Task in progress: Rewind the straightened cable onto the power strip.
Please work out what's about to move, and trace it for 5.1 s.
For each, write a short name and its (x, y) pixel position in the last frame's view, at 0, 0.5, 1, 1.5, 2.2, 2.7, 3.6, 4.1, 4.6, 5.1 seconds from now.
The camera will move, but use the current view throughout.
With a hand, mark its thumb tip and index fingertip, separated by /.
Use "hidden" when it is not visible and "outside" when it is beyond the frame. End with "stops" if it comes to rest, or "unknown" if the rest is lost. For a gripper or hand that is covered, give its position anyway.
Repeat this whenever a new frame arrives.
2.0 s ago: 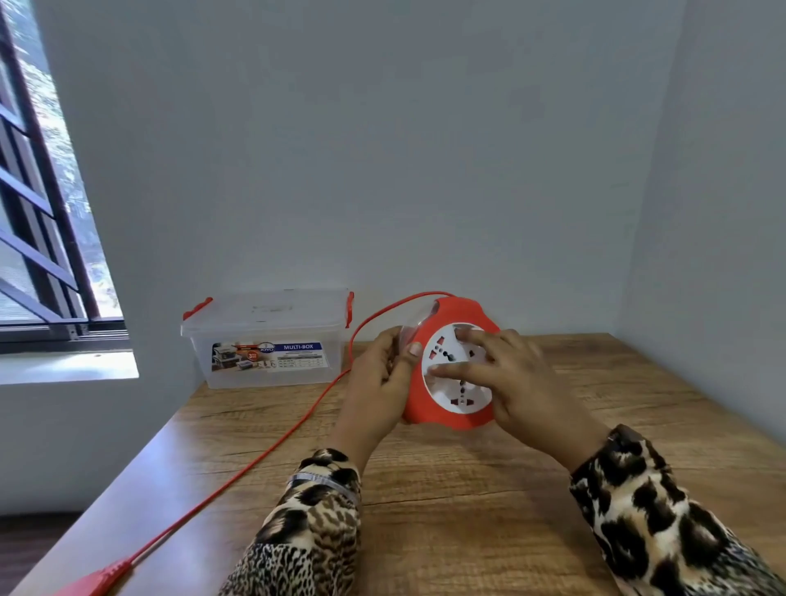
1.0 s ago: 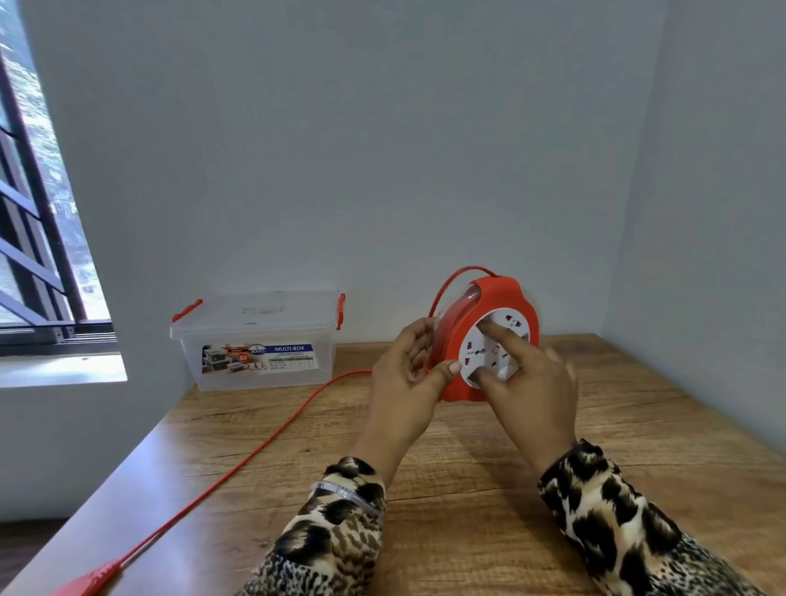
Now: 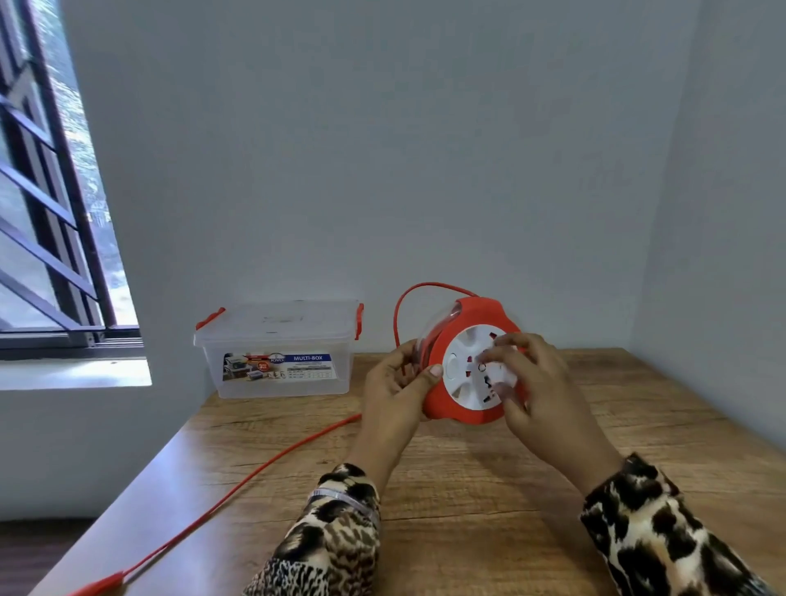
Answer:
red and white power strip reel with cable: (473, 362) (473, 381) (496, 359) (510, 369) (505, 379) (491, 392) (501, 389) (522, 369) (466, 380) (475, 381)
left hand: (441, 366)/(435, 345) (445, 378)/(442, 352) (469, 368)/(453, 333) (492, 388)/(478, 345) (474, 383)/(459, 360) (433, 353)/(439, 349) (479, 396)/(464, 367) (498, 402)/(482, 363) (430, 372)/(427, 345) (446, 363)/(444, 335)
right hand: (503, 387)/(479, 366) (498, 434)/(457, 408) (496, 390)/(491, 345) (499, 376)/(523, 359) (486, 386)/(511, 348) (478, 407)/(487, 355) (490, 396)/(508, 351) (519, 356)/(528, 364) (492, 406)/(472, 385) (485, 429)/(460, 387)

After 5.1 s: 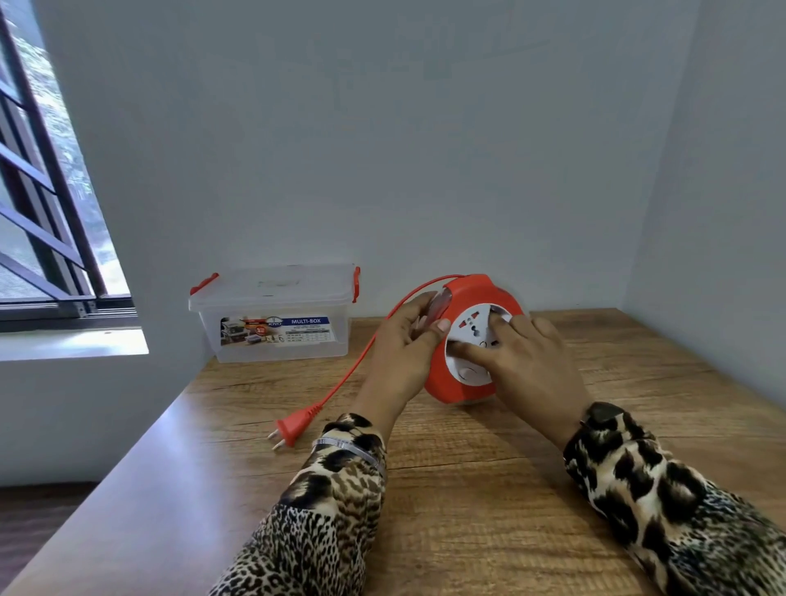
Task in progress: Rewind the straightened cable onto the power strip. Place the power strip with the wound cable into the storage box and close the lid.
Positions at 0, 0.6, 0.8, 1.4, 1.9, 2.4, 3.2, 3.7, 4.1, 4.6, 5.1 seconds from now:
red and white power strip reel with cable: (474, 339) (495, 333) (500, 336) (503, 334) (493, 345) stops
clear plastic storage box with red latches: (278, 324) (278, 324) (278, 324) (278, 324) (278, 324) (278, 324) (279, 318) (274, 366) (271, 379) (272, 364) (269, 350)
clear plastic box lid: (275, 284) (275, 284) (275, 284) (275, 284) (275, 284) (275, 284) (278, 282) (274, 342) (280, 361) (312, 380) (309, 333)
left hand: (446, 321)/(443, 293) (464, 339)/(452, 308) (476, 340)/(458, 308) (483, 343)/(464, 308) (469, 344)/(459, 345) (465, 353)/(447, 375) (222, 274)/(207, 291) (177, 309)/(179, 334) (171, 365)/(185, 369) (174, 361)/(197, 360) (199, 295)/(207, 300)
right hand: (483, 384)/(459, 345) (475, 347)/(497, 305) (482, 340)/(510, 313) (507, 316)/(495, 337) (482, 335)/(499, 351) (478, 342)/(506, 339) (329, 269)/(351, 268) (380, 309)/(379, 316) (350, 296)/(356, 283) (228, 307)/(213, 299) (249, 195)/(236, 193)

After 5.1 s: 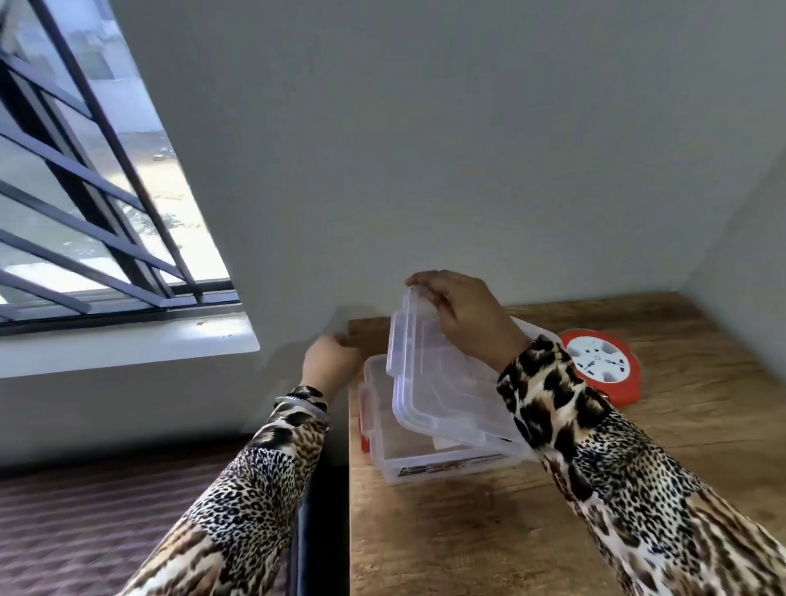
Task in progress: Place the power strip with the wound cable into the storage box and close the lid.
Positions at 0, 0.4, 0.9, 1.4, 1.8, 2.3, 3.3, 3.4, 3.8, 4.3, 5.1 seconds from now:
red and white power strip reel with cable: (598, 365) (598, 365) (598, 365) (598, 365) (596, 367) (580, 310) (452, 408) stops
clear plastic box lid: (464, 375) (626, 300) (748, 409) (721, 423) (721, 423) (721, 423) (721, 423) (721, 423) (721, 423) (699, 428) (534, 312)
left hand: (363, 347)/(362, 344) (546, 303)/(544, 281) (687, 364)/(697, 348) (624, 370)/(601, 347) (587, 376)/(583, 367) (490, 313)/(470, 297) (378, 386)/(367, 370) (397, 373)/(386, 350) (607, 360)/(613, 348) (697, 433)/(708, 423) (508, 251)/(512, 248)
right hand: (438, 286)/(416, 275) (737, 216)/(719, 183) outside/(778, 430) (693, 384)/(681, 373) (602, 359)/(606, 356) (600, 283)/(604, 264) (458, 378)/(465, 352) (471, 370)/(475, 353) (635, 358)/(638, 357) outside (683, 297)/(682, 272)

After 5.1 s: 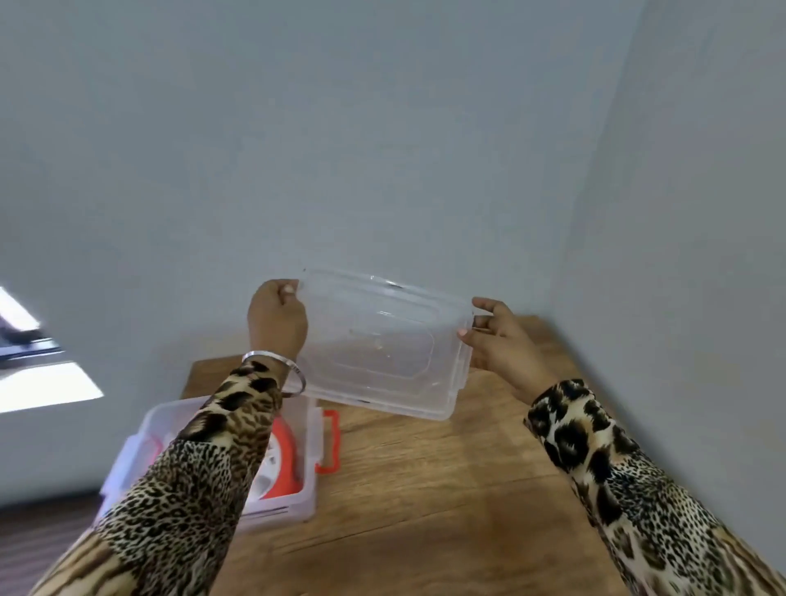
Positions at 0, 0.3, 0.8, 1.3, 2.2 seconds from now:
red and white power strip reel with cable: (270, 465) (270, 465) (270, 465) (270, 465) (274, 385)
clear plastic storage box with red latches: (221, 467) (221, 467) (221, 467) (221, 467) (250, 395)
clear plastic box lid: (381, 344) (277, 389) (277, 437) (291, 435) (302, 384)
left hand: (281, 291)/(296, 286) (151, 373)/(161, 368) (132, 437)/(136, 451) (153, 434)/(149, 458) (179, 368)/(179, 355)
right hand: (459, 331)/(470, 304) (326, 356)/(332, 355) (297, 402)/(310, 413) (301, 403)/(317, 419) (326, 347)/(340, 354)

